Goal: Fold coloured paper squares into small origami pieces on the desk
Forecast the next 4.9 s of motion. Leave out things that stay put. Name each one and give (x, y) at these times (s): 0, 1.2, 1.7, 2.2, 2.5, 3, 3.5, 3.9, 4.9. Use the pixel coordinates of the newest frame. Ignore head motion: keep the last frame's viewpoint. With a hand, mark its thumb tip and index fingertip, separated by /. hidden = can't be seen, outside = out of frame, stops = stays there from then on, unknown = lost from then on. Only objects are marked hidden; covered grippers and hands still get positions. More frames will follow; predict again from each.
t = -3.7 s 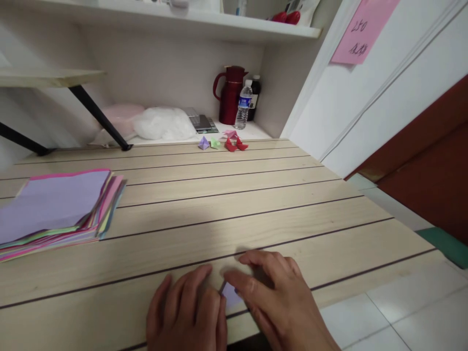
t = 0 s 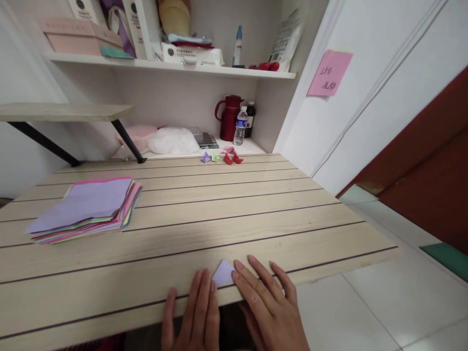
folded lavender paper: (224, 274) (225, 267) (221, 245) (233, 253) (231, 267) (228, 275) (227, 274) (222, 272) (215, 263)
left hand: (204, 318)/(216, 289) (208, 290)/(217, 284) unknown
right hand: (255, 297)/(232, 278) (232, 268)/(228, 257) (234, 261)/(227, 238) (239, 248)/(236, 257) (234, 256)/(233, 267) (230, 264)/(230, 274) (233, 263)/(232, 273) (229, 264)/(231, 273) (236, 264)/(232, 244)

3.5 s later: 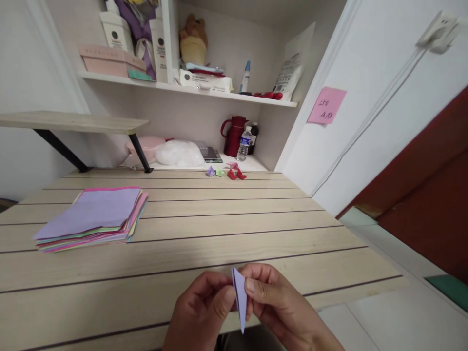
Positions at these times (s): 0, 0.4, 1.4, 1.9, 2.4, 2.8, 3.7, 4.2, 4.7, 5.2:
folded lavender paper: (240, 295) (233, 293) (223, 283) (227, 286) (229, 288) (227, 287) (236, 288) (234, 293) (232, 302) (235, 296)
left hand: (239, 287)/(238, 291) (231, 284)/(224, 271) (222, 283)/(215, 297) unknown
right hand: (246, 284)/(243, 295) (242, 285)/(242, 294) (245, 286)/(242, 264) (240, 308)/(232, 277) (240, 297)/(232, 293) (241, 290)/(235, 299) (247, 290)/(241, 295) (248, 295)/(242, 305) (245, 299)/(239, 310) (243, 291)/(242, 295)

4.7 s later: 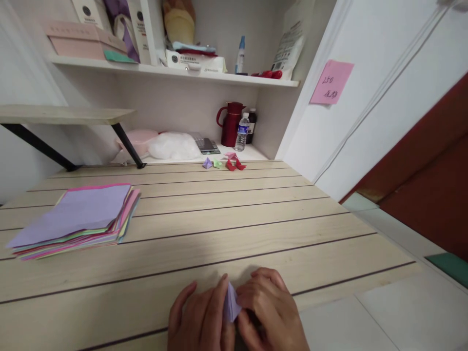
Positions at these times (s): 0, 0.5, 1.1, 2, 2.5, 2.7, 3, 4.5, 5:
folded lavender paper: (232, 304) (235, 296) (239, 295) (240, 294) (238, 291) (239, 290) (238, 289) (235, 288) (265, 332)
left hand: (217, 306)/(228, 284) (216, 301)/(229, 285) (223, 295)/(233, 284) (222, 308)/(240, 290) (227, 302)/(226, 280) (225, 302)/(225, 288) (224, 314)/(241, 293) unknown
right hand: (246, 301)/(239, 313) (244, 291)/(243, 295) (247, 293)/(242, 281) (254, 290)/(241, 291) (257, 298)/(243, 297) (261, 299)/(245, 295) (259, 300)/(245, 296) (246, 337)/(237, 305) (268, 327)/(271, 333)

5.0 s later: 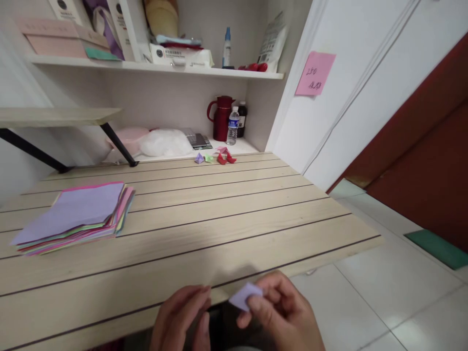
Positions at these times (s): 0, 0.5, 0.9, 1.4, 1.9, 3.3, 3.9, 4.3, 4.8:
folded lavender paper: (245, 296) (230, 282) (225, 279) (228, 271) (230, 263) (200, 219) (200, 187) (199, 192) (203, 192)
right hand: (247, 293)/(250, 298) (238, 280)/(241, 294) (270, 292)/(255, 281) (260, 294)/(233, 275) (254, 299)/(233, 275) (198, 223)/(210, 215) (203, 178)/(208, 190) (198, 186)/(205, 194) (203, 190)/(208, 196)

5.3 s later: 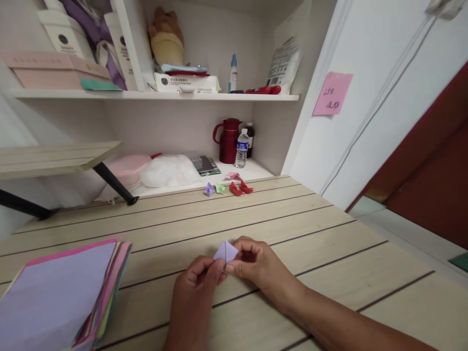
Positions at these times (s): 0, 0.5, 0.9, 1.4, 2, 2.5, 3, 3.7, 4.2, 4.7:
folded lavender paper: (225, 253) (224, 260) (220, 261) (222, 261) (229, 266) (227, 264) (226, 261) (226, 264) (232, 264) (224, 263)
left hand: (226, 259)/(223, 273) (227, 260)/(225, 267) (222, 257)/(221, 272) (221, 260)/(221, 277) (230, 268)/(229, 283) (228, 264)/(227, 273) (222, 264)/(220, 257) (222, 267)/(224, 268) (226, 271)/(227, 275) (218, 263)/(215, 267)
right hand: (224, 267)/(234, 266) (223, 275)/(232, 284) (217, 286)/(226, 291) (220, 281)/(229, 287) (229, 263)/(240, 269) (227, 264)/(233, 262) (232, 260)/(231, 264) (234, 265)/(227, 258) (241, 267)/(232, 264) (234, 261)/(229, 261)

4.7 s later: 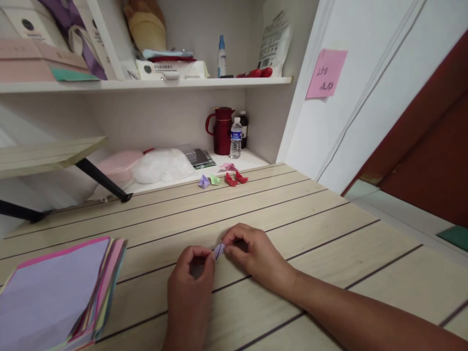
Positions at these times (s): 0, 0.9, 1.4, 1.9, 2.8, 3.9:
left hand: (212, 252)/(209, 256) (211, 251)/(213, 250) (212, 250)/(212, 248) (206, 246)/(204, 233) (212, 256)/(211, 239) (216, 256)/(218, 241)
right hand: (229, 249)/(223, 249) (225, 251)/(221, 255) (223, 251)/(218, 251) (223, 240)/(224, 232) (223, 237)/(225, 231) (222, 237)/(226, 239)

